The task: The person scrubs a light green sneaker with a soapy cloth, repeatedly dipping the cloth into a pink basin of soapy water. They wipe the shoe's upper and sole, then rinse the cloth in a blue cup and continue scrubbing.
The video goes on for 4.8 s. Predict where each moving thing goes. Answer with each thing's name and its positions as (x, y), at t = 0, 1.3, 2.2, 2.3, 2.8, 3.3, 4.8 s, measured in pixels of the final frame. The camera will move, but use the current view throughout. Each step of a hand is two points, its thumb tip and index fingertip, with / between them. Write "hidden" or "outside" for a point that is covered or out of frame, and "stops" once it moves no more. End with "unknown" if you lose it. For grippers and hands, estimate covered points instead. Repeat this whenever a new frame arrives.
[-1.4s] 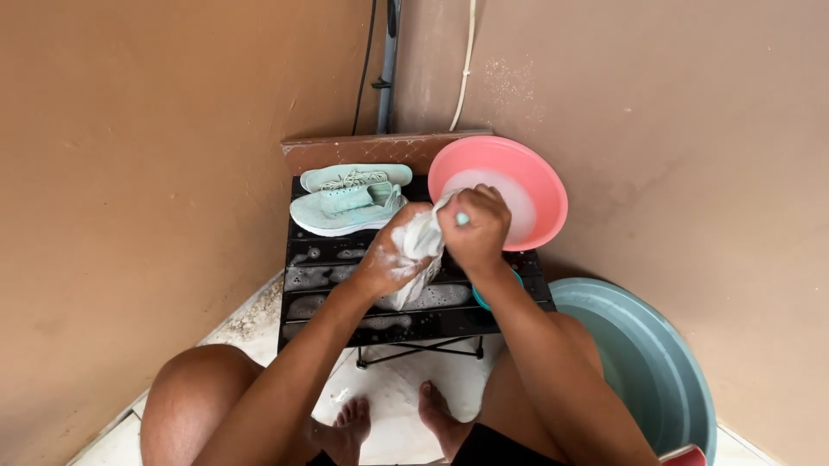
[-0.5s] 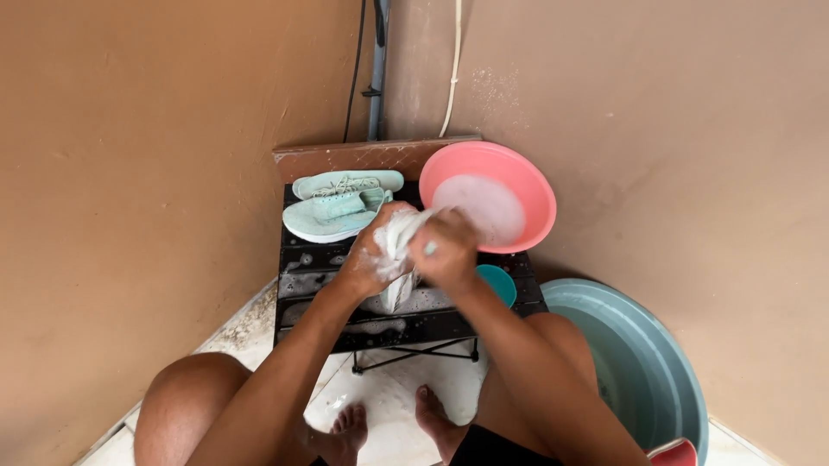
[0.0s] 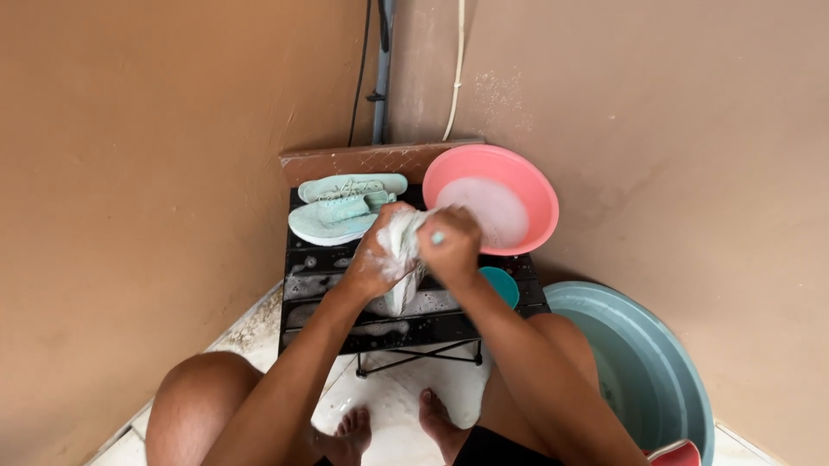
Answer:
soapy light green sneaker: (403, 260) (387, 265) (396, 267) (401, 269) (388, 275) (380, 270) (378, 272)
mint green scrub brush: (434, 234) (413, 243) (418, 249) (422, 246) (399, 260) (405, 273) (397, 264)
left hand: (422, 263)/(412, 213) (385, 214)/(391, 206) (398, 214)/(407, 211) (405, 216)/(416, 221) (388, 215)/(397, 215) (356, 227)/(368, 223) (355, 230)/(374, 226)
right hand: (426, 220)/(429, 233) (412, 231)/(419, 252) (429, 226)/(429, 252) (441, 222)/(439, 247) (417, 235)/(413, 261) (401, 260)/(410, 282) (420, 240)/(406, 250)

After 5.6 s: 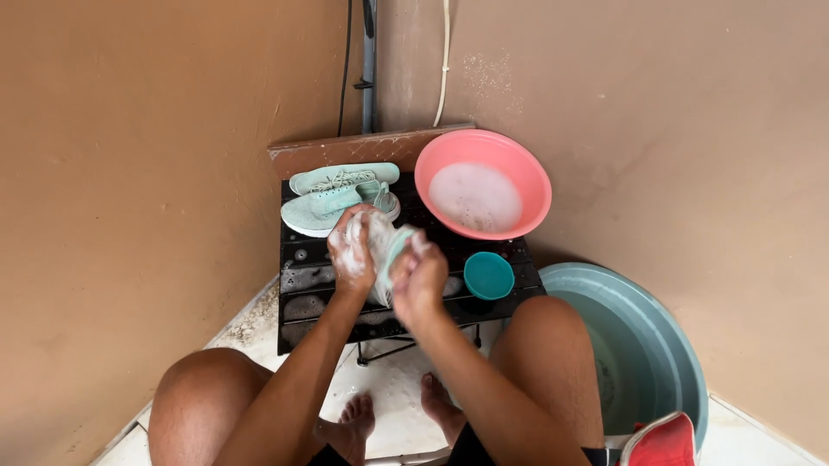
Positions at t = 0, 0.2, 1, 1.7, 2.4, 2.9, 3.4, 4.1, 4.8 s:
mint green scrub brush: (396, 255) (406, 239) (414, 234) (388, 269) (385, 284) (406, 241) (415, 239) (417, 240) (407, 247)
right hand: (419, 236)/(412, 245) (428, 224)/(423, 235) (440, 223)/(429, 231) (417, 257)/(408, 265) (410, 264)/(397, 274) (438, 226)/(420, 231) (447, 233)/(436, 237) (450, 234)/(438, 240) (432, 232)/(422, 238)

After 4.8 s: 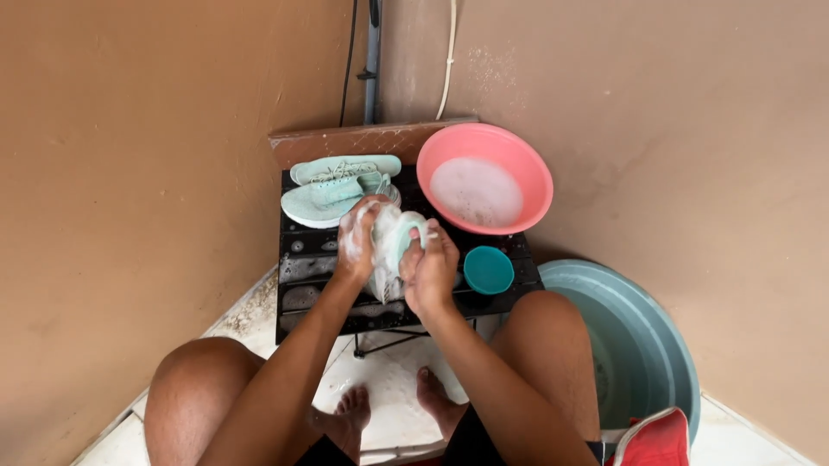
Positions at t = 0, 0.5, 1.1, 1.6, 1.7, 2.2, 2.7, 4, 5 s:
soapy light green sneaker: (385, 254) (387, 245) (384, 233) (393, 240) (392, 236) (398, 243) stops
mint green scrub brush: (408, 238) (417, 231) (396, 252) (419, 221) (408, 245) (420, 248) (450, 216) (442, 203) (427, 225)
left hand: (376, 201)/(390, 197) (390, 191)/(403, 188) (385, 207)/(394, 196) (420, 224)/(420, 193) (422, 232)/(421, 193) (420, 247)/(432, 196) (415, 252)/(424, 202) (418, 253)/(399, 191) (414, 254)/(416, 187)
right hand: (434, 224)/(423, 230) (408, 221)/(419, 246) (383, 240)/(398, 263) (403, 210)/(421, 227) (391, 239)/(415, 250) (400, 239)/(422, 250) (443, 207)/(443, 229) (430, 190)/(443, 214) (409, 223)/(432, 231)

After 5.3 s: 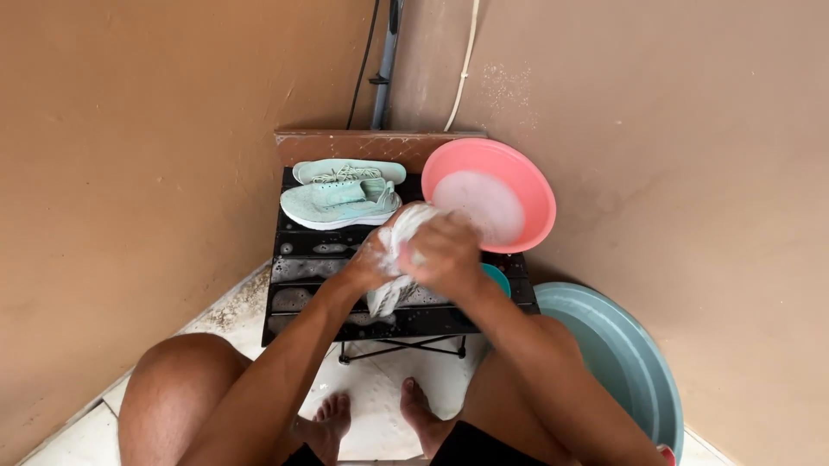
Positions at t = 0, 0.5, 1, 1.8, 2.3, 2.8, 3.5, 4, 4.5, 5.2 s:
soapy light green sneaker: (395, 259) (402, 259) (400, 247) (395, 260) (388, 245) (396, 254) (384, 252) (393, 260) (408, 273) (376, 230)
mint green scrub brush: (417, 252) (435, 241) hidden hidden hidden (430, 222) (430, 224) (430, 226) (450, 201) (415, 240)
left hand: (411, 268)/(419, 199) (414, 274)/(422, 200) (413, 278)/(422, 204) (418, 282)/(416, 209) (420, 270)/(420, 203) (428, 266)/(421, 203) (432, 262)/(425, 204) (426, 261)/(420, 208) (436, 261)/(430, 214) (376, 202)/(358, 181)
right hand: (401, 237)/(412, 253) (424, 224)/(434, 243) (380, 271)/(390, 289) (414, 240)/(422, 266) (377, 252)/(388, 274) (424, 203)/(430, 225) (391, 246)/(401, 271) (425, 207)/(429, 229) (471, 191)/(461, 210) (407, 238)/(415, 244)

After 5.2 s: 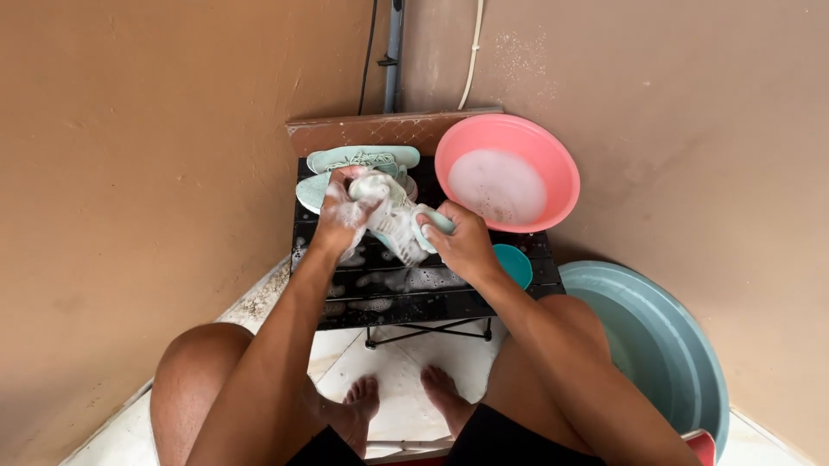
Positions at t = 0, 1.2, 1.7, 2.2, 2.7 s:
soapy light green sneaker: (391, 217) (382, 250) (373, 256) (379, 261) (379, 260)
mint green scrub brush: (431, 225) (414, 243) (399, 240) (404, 236) (419, 234)
left hand: (389, 188)/(371, 169) (390, 297)/(384, 231) (386, 285)/(378, 238) (382, 290)/(380, 242) (381, 294)/(379, 240)
right hand: (423, 223)/(431, 230) (403, 234)/(406, 246) (393, 229)/(395, 246) (395, 225)/(399, 239) (409, 221)/(414, 235)

